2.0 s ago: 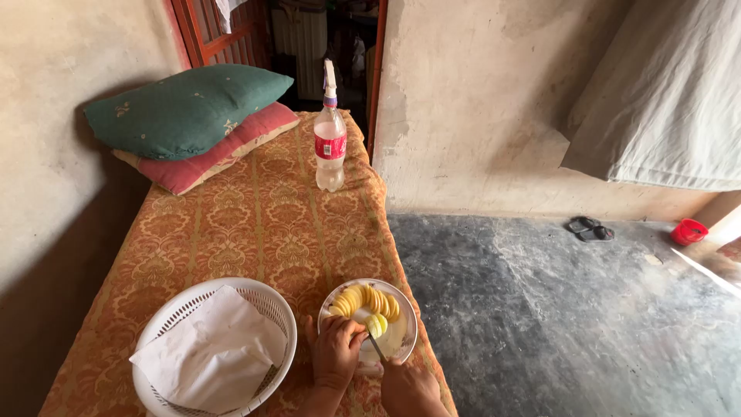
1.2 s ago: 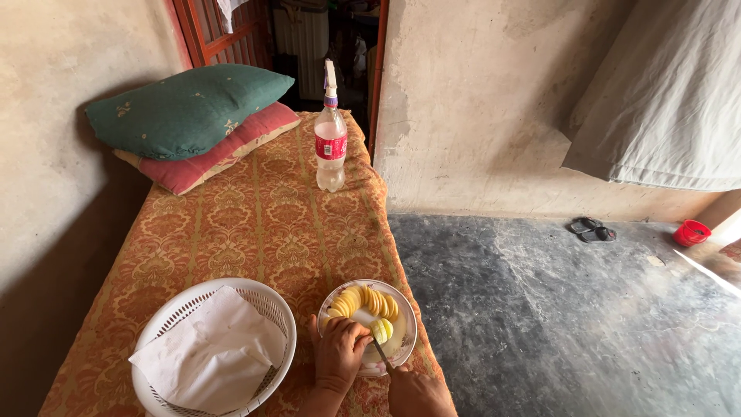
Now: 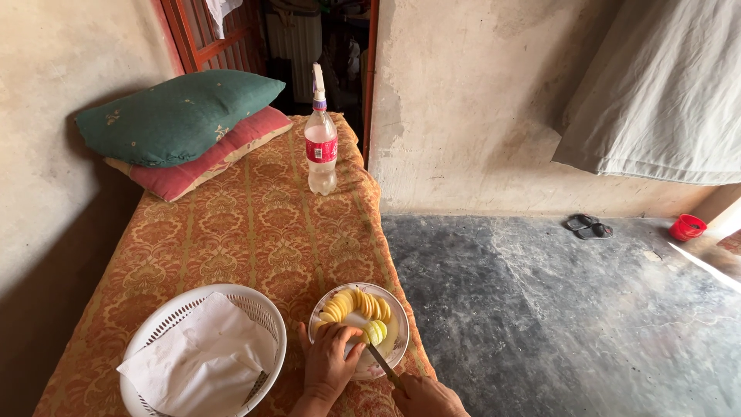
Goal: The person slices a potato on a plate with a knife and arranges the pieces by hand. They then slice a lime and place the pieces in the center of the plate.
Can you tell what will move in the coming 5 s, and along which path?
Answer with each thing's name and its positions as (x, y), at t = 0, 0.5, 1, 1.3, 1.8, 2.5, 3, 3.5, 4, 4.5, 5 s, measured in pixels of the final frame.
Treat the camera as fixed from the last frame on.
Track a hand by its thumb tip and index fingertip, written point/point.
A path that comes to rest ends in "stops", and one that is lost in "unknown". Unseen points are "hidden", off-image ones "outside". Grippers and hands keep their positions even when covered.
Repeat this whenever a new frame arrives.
knife with pale handle: (388, 371) (414, 350) (405, 350) (406, 349) (399, 342) (380, 342) (381, 342) (381, 341) (383, 343) (383, 346) (386, 352)
left hand: (362, 345)/(358, 331) (350, 342)/(364, 312) (352, 343)/(379, 302) (369, 351)/(370, 303) (374, 346)/(366, 314) (376, 341)/(364, 319) (379, 339)/(364, 319) (378, 339)/(363, 321) (379, 341)/(364, 322) stops
right hand: (396, 389)/(407, 396) (421, 370)/(432, 379) (414, 369)/(424, 378) (414, 369)/(424, 376) (400, 364)/(404, 365) (379, 362)/(390, 364) (380, 359)/(393, 360) (375, 363)/(392, 362) (381, 367)/(395, 363) (386, 371)/(399, 368) (389, 373)/(400, 371)

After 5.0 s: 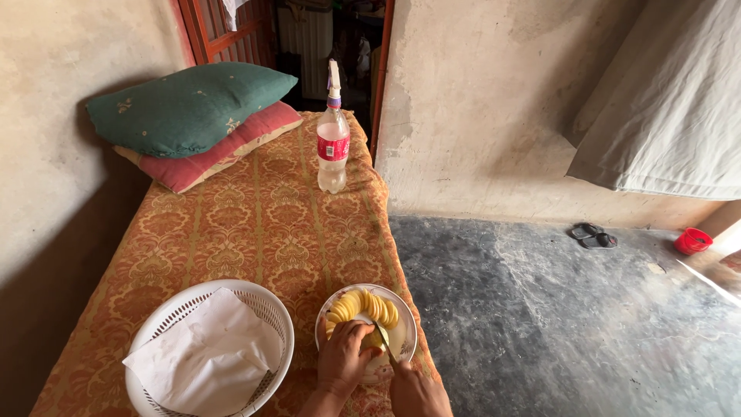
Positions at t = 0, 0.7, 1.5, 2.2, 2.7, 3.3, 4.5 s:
right hand: (394, 379)/(405, 377) (395, 380)/(403, 379) (400, 382)/(404, 383) (401, 387)/(405, 388) (399, 386)/(403, 387) (400, 388)/(403, 389) (406, 394)/(407, 397)

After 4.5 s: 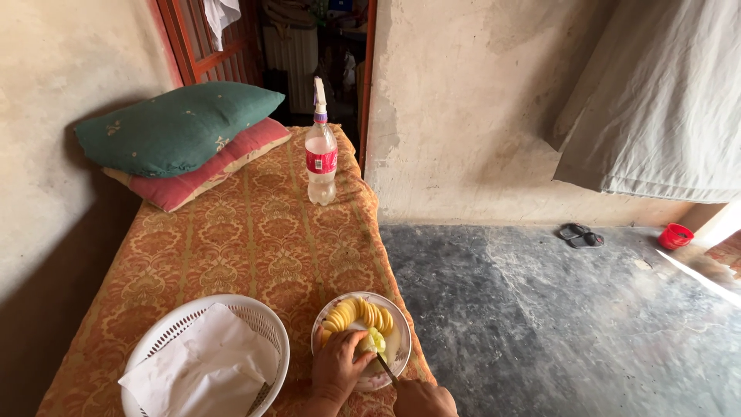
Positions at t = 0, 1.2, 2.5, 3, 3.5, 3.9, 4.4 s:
knife with pale handle: (391, 375) (388, 377) (388, 370) (391, 373) (395, 382) outside outside
left hand: (375, 352)/(365, 328) (370, 345)/(363, 321) (366, 355)/(360, 319) (356, 344)/(351, 336) (349, 358)/(347, 334) (335, 359)/(340, 342) (359, 384)/(354, 348)
right hand: (405, 397)/(405, 400) (387, 388)/(390, 378) (396, 386)/(404, 392) (402, 390)/(403, 391) (402, 399)/(412, 405) outside/(390, 416) outside/(375, 367)

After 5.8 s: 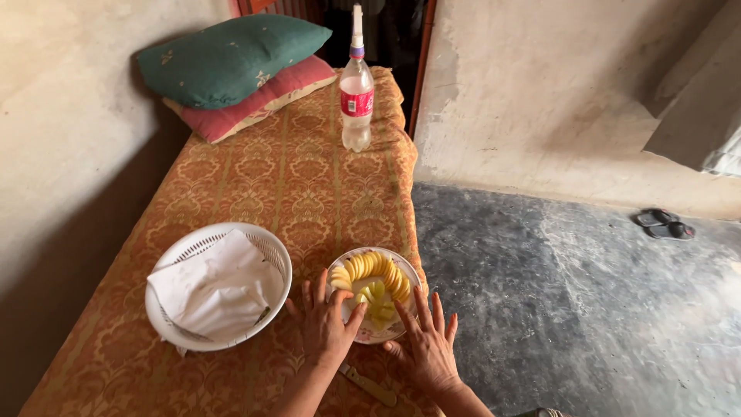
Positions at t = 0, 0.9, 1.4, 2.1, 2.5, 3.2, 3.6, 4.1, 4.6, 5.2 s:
left hand: (364, 305)/(347, 293) (361, 305)/(351, 299) (351, 308)/(353, 295) (350, 306)/(355, 294) (346, 305)/(356, 296) (358, 304)/(359, 291) (368, 310)/(363, 297) (370, 313)/(368, 298) (372, 310)/(367, 300) (368, 315)/(366, 305)
right hand: (381, 343)/(400, 301) (380, 354)/(397, 309) (385, 316)/(372, 300) (380, 319)/(362, 305) (367, 327)/(369, 302) (379, 354)/(383, 335) (371, 355)/(392, 317) (357, 348)/(380, 316) (357, 350)/(379, 320) (359, 354)/(382, 322)

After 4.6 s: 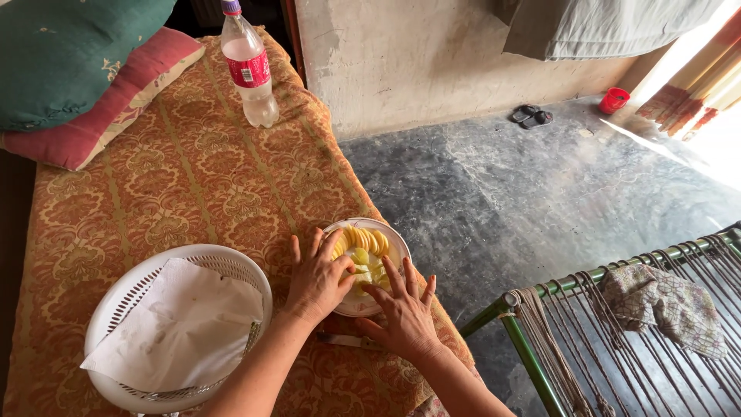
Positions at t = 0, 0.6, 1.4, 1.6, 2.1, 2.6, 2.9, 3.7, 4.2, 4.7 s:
left hand: (355, 279)/(346, 271) (354, 285)/(347, 277) (343, 268)/(341, 264) (344, 265)/(340, 261) (322, 259)/(329, 264) (332, 254)/(335, 265) (358, 262)/(341, 264) (338, 256)/(347, 267) (340, 258)/(356, 260) (354, 269)/(346, 269)
right hand: (358, 323)/(366, 285) (362, 325)/(369, 285) (387, 269)/(385, 257) (377, 260)/(372, 252) (358, 257)/(352, 254) (365, 265)/(365, 256) (369, 263)/(373, 257) (368, 268)/(366, 256) (376, 272)/(379, 268) (379, 273)/(385, 273)

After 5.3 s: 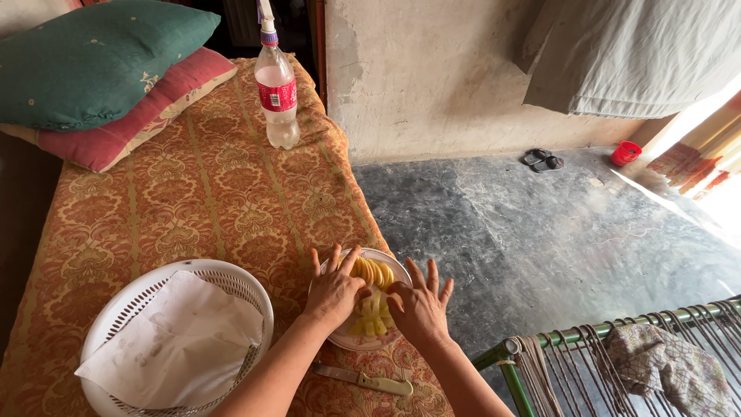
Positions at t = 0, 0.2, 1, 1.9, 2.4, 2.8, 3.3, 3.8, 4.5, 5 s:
left hand: (349, 286)/(357, 295) (344, 288)/(357, 293) (360, 296)/(353, 288) (342, 324)/(343, 308) (343, 319)/(340, 305) (335, 320)/(332, 310) (327, 298)/(333, 278) (344, 300)/(359, 297) (339, 286)/(352, 284) (345, 291)/(349, 282)
right hand: (391, 301)/(390, 295) (388, 300)/(376, 288) (389, 309)/(388, 306) (390, 314)/(389, 307) (386, 315)/(386, 306) (380, 321)/(379, 314) (393, 315)/(392, 305) (380, 324)/(379, 311) (383, 308)/(380, 301) (383, 304)/(380, 293)

